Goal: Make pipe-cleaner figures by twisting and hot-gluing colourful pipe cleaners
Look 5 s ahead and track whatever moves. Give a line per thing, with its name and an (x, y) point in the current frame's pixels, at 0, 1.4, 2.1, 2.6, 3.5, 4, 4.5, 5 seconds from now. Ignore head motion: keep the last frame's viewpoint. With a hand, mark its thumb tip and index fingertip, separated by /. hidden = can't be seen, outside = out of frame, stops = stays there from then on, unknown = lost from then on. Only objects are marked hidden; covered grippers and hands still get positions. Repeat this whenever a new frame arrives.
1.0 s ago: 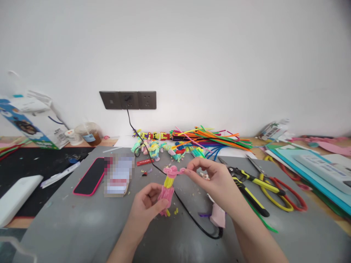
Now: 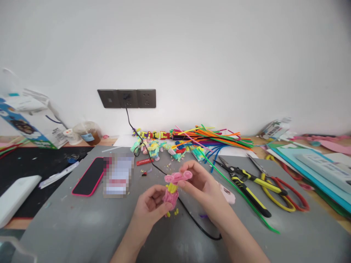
left hand: (173, 202)/(170, 193) (169, 196)/(162, 188) (157, 194)/(158, 187) (154, 193)/(159, 188) (155, 193)/(161, 189) stops
right hand: (176, 178)/(181, 174) (181, 179)/(187, 181) (185, 188)/(182, 191) (185, 187)/(184, 188) (186, 187)/(186, 191) (186, 191)/(186, 195) stops

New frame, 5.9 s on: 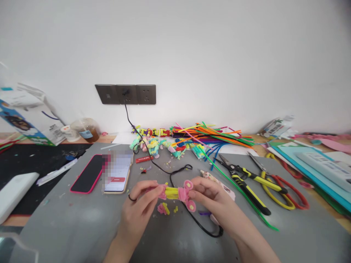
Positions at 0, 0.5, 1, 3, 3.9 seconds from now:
pink and yellow pipe-cleaner figure: (171, 193) (152, 182) (138, 186) (149, 192) (149, 192)
small black pipe-cleaner piece: (144, 172) (144, 172) hidden (142, 173) (193, 205)
left hand: (154, 192)/(163, 188) (142, 189)/(143, 184) (136, 197)/(127, 193) (140, 175)/(139, 178) (191, 204)/(187, 213)
right hand: (186, 190)/(187, 193) (205, 183)/(197, 178) (258, 188)/(253, 190) (244, 196)/(241, 199) (219, 196)/(215, 197)

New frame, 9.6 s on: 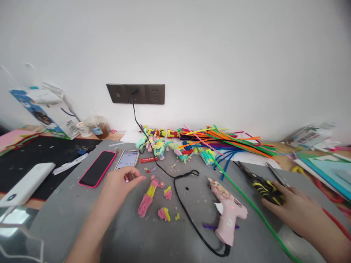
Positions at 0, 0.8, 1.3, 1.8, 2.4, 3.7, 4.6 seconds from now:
pink and yellow pipe-cleaner figure: (150, 194) (150, 194) (150, 194) (150, 194) (150, 194) (148, 192) (167, 183)
pink hot glue gun: (229, 207) (229, 207) (229, 207) (229, 207) (229, 207) (229, 207) (255, 209)
black and yellow cutting pliers: (262, 186) (267, 187) (271, 188) (265, 189) (256, 192) stops
left hand: (143, 175)/(137, 182) (194, 159)/(195, 161) (201, 167)/(193, 174) (213, 219)/(206, 218) (204, 211)/(194, 200) (145, 202)/(139, 206) (175, 199)/(165, 197)

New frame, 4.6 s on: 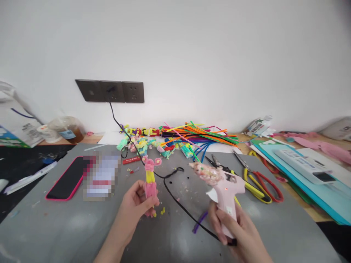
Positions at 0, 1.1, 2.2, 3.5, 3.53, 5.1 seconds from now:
pink hot glue gun: (224, 190) (194, 196) (199, 198) (202, 199) (203, 199) hidden
left hand: (158, 195)/(150, 196) (167, 199)/(149, 201) (167, 200)/(148, 203) stops
right hand: (215, 203)/(215, 210) (186, 207)/(191, 229) (189, 211)/(191, 229) (192, 212)/(193, 225) (192, 212)/(195, 229) unknown

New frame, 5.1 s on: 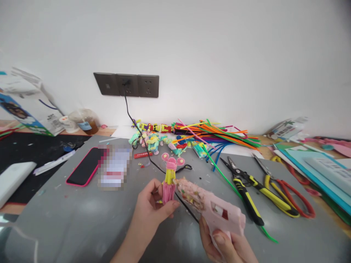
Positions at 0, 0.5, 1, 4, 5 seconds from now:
pink hot glue gun: hidden hidden hidden (230, 207) (228, 193)

